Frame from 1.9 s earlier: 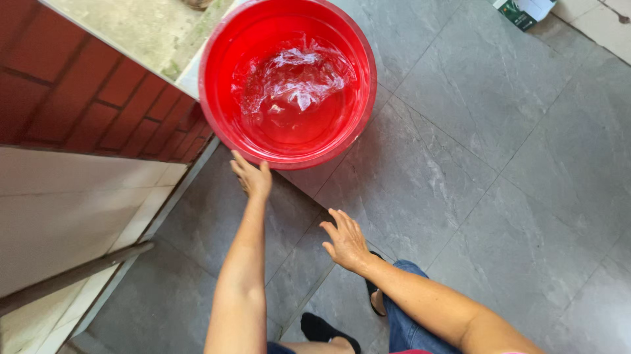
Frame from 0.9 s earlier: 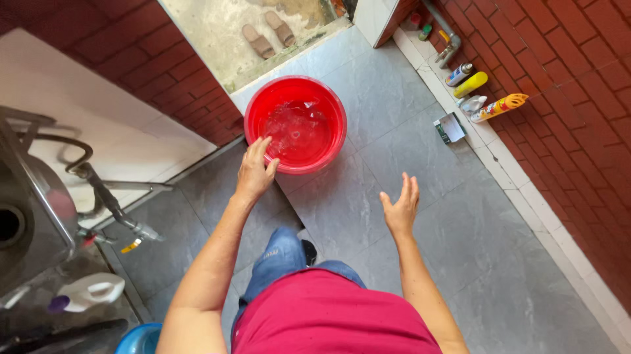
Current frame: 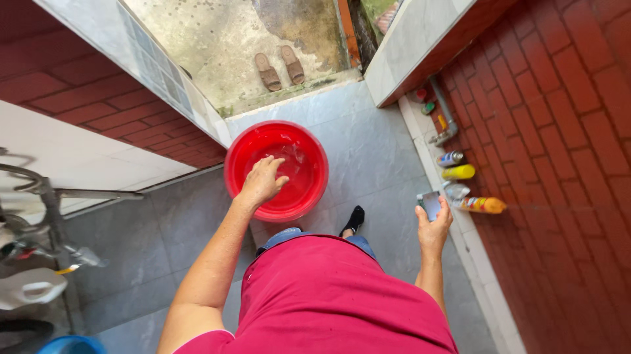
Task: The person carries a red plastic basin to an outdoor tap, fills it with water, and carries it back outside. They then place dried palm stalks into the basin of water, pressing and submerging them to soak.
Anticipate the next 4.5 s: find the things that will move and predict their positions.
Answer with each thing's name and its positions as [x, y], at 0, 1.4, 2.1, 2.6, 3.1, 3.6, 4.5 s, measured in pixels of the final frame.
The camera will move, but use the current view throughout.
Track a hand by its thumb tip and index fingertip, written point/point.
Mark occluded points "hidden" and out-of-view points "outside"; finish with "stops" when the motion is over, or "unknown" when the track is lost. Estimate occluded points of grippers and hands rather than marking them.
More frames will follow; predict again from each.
left hand: [285, 180]/[280, 159] [290, 95]/[275, 86] [289, 79]/[274, 77] [282, 82]/[267, 81] [246, 78]/[230, 80] [264, 111]/[251, 121] [272, 65]/[268, 78]
right hand: [417, 208]/[442, 197] [401, 33]/[406, 12] outside outside outside outside [169, 29]/[147, 36]

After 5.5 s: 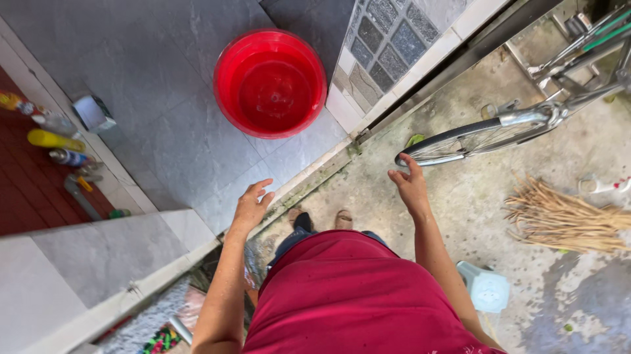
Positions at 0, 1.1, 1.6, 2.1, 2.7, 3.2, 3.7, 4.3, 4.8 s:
red plastic basin: [270, 84] [270, 84] [270, 84] [272, 96] [274, 108] [276, 111] [280, 117] [284, 126] [288, 143]
left hand: [273, 194]/[271, 180] [314, 229]/[311, 218] [299, 228]/[297, 214] [301, 243]/[299, 233] [296, 255]/[294, 247] [285, 242]/[281, 234] [246, 153]/[224, 150] [262, 183]/[239, 179] [280, 204]/[257, 206]
right hand: [390, 172]/[402, 155] [348, 191]/[350, 176] [302, 160]/[308, 152] [294, 132]/[303, 136] [292, 139]/[295, 143] [295, 158]/[299, 161] [300, 163]/[304, 167] [315, 172]/[321, 174] [331, 181]/[334, 181]

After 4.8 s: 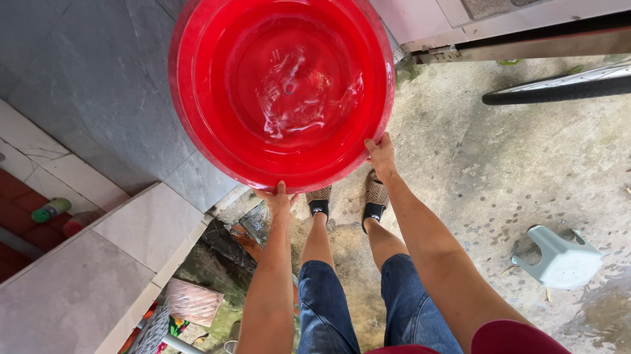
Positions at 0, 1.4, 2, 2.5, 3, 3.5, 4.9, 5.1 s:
red plastic basin: [282, 82] [314, 128] [352, 169] [393, 199] [462, 210] [557, 214] [540, 179] [539, 179]
light blue plastic stool: [559, 259] [559, 259] [559, 259] [559, 259] [559, 259] [559, 259] [582, 286] [576, 315]
left hand: [282, 178]/[248, 180] [211, 108]/[209, 101] [247, 137]/[258, 131] [307, 163]/[312, 153] [383, 164]/[383, 161] [462, 167]/[459, 161] [519, 156]/[500, 133] [514, 152]/[505, 135]
right hand: [364, 136]/[370, 133] [361, 192]/[365, 183] [401, 222]/[391, 212] [425, 240]/[417, 233] [472, 251]/[461, 246] [567, 243]/[545, 238] [553, 278]/[549, 275] [539, 309]/[537, 306]

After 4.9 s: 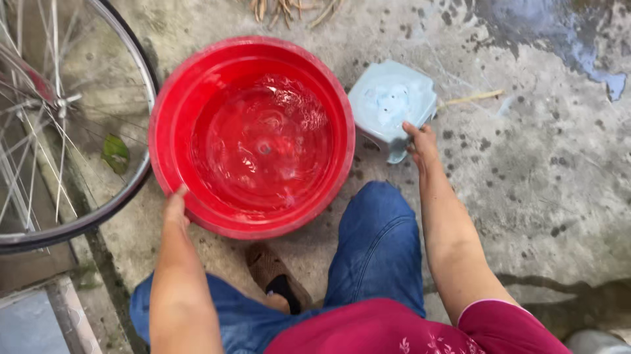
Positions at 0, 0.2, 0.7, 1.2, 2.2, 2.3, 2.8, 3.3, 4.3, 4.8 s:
red plastic basin: [251, 138] [250, 138] [261, 130] [310, 89] [356, 49] [357, 52] [390, 20] outside outside outside
light blue plastic stool: [392, 104] [437, 119] [479, 218] [503, 156] stops
left hand: [188, 177]/[176, 185] [189, 179]/[172, 185] [208, 184]/[194, 179] [259, 144]/[249, 134] [299, 98]/[290, 83] [303, 105]/[301, 97] [341, 86]/[341, 80] [392, 32]/[382, 34] [400, 20]/[389, 16] outside
right hand: [402, 122]/[409, 119] [452, 147]/[457, 142] [477, 228]/[500, 235] [378, 143]/[419, 123] [427, 107]/[464, 97] [432, 108]/[464, 99] [472, 56]/[504, 37] outside outside unknown

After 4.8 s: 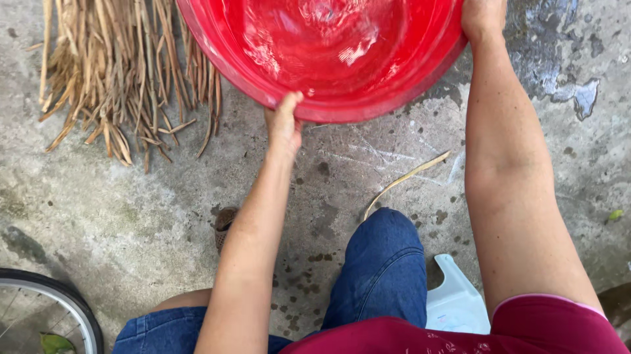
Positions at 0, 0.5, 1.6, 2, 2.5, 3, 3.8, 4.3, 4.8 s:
red plastic basin: [323, 15] [314, 8] outside outside outside outside outside outside outside
light blue plastic stool: [456, 303] [456, 303] [456, 303] [451, 333] [445, 352] outside [323, 203] [330, 177] [335, 191]
single dried palm stalk: [402, 179] [402, 179] [356, 42] outside stops
left hand: [299, 85]/[283, 71] [276, 26]/[265, 14] [278, 25]/[265, 17] [280, 25]/[266, 14] [288, 28]/[273, 21] [306, 40]/[290, 36] [297, 44]/[274, 26] [284, 41]/[270, 29] [276, 33]/[196, 19]

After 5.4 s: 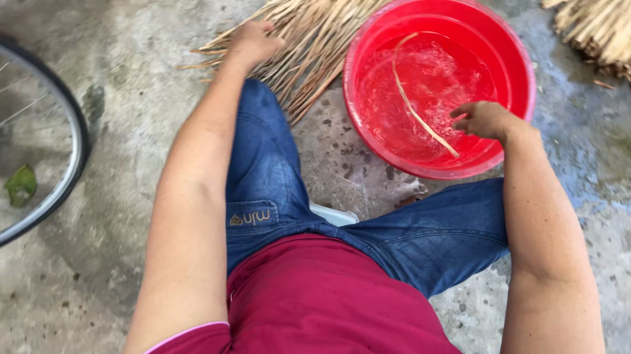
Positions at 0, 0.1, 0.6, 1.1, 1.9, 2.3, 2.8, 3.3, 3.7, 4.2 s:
tied bundle of dried palm stalks: [276, 29] [276, 29] [276, 29] [276, 29] [276, 29] [276, 29] [274, 56] [265, 65] stops
loose bunch of dried palm stalks: [325, 49] [325, 49] [325, 49] [325, 49] [325, 49] [325, 49] [325, 49] [325, 49] [329, 55] [312, 75]
left hand: [295, 42]/[280, 21] [264, 51]/[246, 36] [250, 83]/[259, 53] [295, 86]/[309, 57] [328, 87]/[311, 64] [283, 44]/outside [274, 94]/[266, 64] [324, 101]/[313, 67] [311, 106]/[302, 82] [278, 145]/[265, 119]
right hand: [450, 128]/[447, 116] [447, 119]/[445, 106] [432, 101]/[427, 92] [431, 110]/[429, 98] [464, 148]/[464, 137] [465, 148]/[468, 141] [469, 146]/[473, 141] [467, 144]/[469, 135] [458, 140]/[461, 131] [434, 127]/[437, 118]

